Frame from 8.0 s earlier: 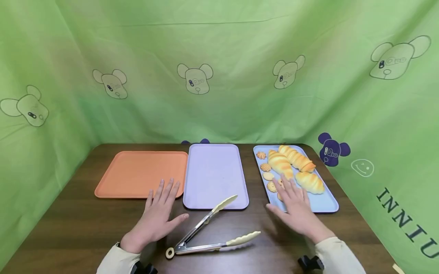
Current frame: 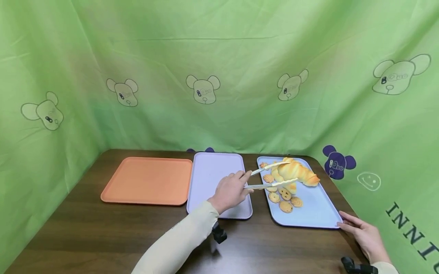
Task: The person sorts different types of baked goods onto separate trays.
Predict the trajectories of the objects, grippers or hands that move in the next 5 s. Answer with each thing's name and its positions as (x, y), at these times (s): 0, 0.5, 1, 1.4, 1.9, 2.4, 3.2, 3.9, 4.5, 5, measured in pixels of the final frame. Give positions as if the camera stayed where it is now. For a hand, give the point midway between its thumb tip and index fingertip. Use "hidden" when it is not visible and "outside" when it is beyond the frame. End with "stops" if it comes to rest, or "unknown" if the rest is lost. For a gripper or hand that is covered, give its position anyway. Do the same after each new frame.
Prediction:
metal tongs with cream tips: (264, 185) (236, 181) (215, 177) (199, 177) (175, 175) (155, 178) (126, 183) (117, 186) stops
small round croissant: (289, 171) (264, 164) (242, 159) (225, 157) (199, 153) (178, 156) (145, 159) (133, 163) stops
left hand: (264, 180) (238, 177) (217, 174) (201, 174) (178, 174) (157, 179) (127, 185) (118, 188) stops

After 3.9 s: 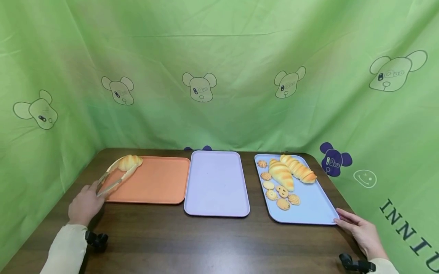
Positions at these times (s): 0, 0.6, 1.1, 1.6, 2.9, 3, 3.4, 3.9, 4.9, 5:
metal tongs with cream tips: (113, 186) (112, 187) (112, 186) (124, 180) (179, 178) (184, 178) (199, 178) (231, 184) (267, 191) (268, 192)
left hand: (115, 187) (115, 187) (115, 187) (124, 179) (181, 174) (187, 174) (203, 173) (231, 178) (266, 184) (267, 185)

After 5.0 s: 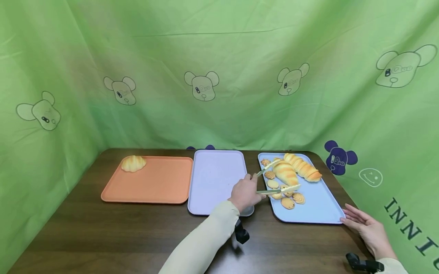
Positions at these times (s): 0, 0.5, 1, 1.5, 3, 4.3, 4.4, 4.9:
metal tongs with cream tips: (272, 191) (276, 190) (274, 186) (271, 181) (279, 187) (272, 187) (271, 187) (268, 186)

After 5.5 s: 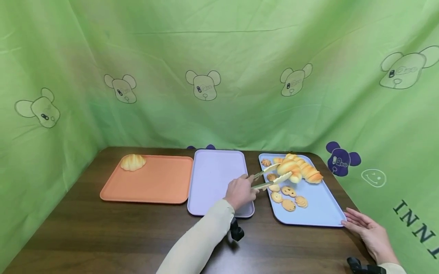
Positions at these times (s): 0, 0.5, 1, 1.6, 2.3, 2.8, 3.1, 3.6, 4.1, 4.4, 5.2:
metal tongs with cream tips: (265, 185) (259, 182) (247, 182) (222, 180) (194, 185) (177, 190) (166, 192) (149, 192) (145, 190) (146, 192) (148, 193)
large tapered croissant: (289, 169) (285, 166) (276, 163) (249, 156) (218, 158) (200, 162) (189, 164) (170, 164) (164, 163) stops
left hand: (267, 184) (262, 181) (250, 180) (224, 179) (195, 186) (177, 192) (167, 194) (150, 195) stops

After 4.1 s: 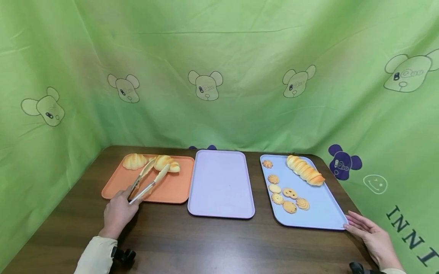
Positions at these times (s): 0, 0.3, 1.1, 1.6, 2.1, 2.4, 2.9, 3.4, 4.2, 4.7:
metal tongs with cream tips: (146, 190) (147, 191) (149, 192) (155, 188) (174, 184) (189, 183) (214, 181) (235, 182) (270, 187) (284, 194)
left hand: (148, 193) (149, 194) (148, 195) (152, 189) (175, 182) (190, 180) (215, 177) (236, 177) (268, 180) (285, 187)

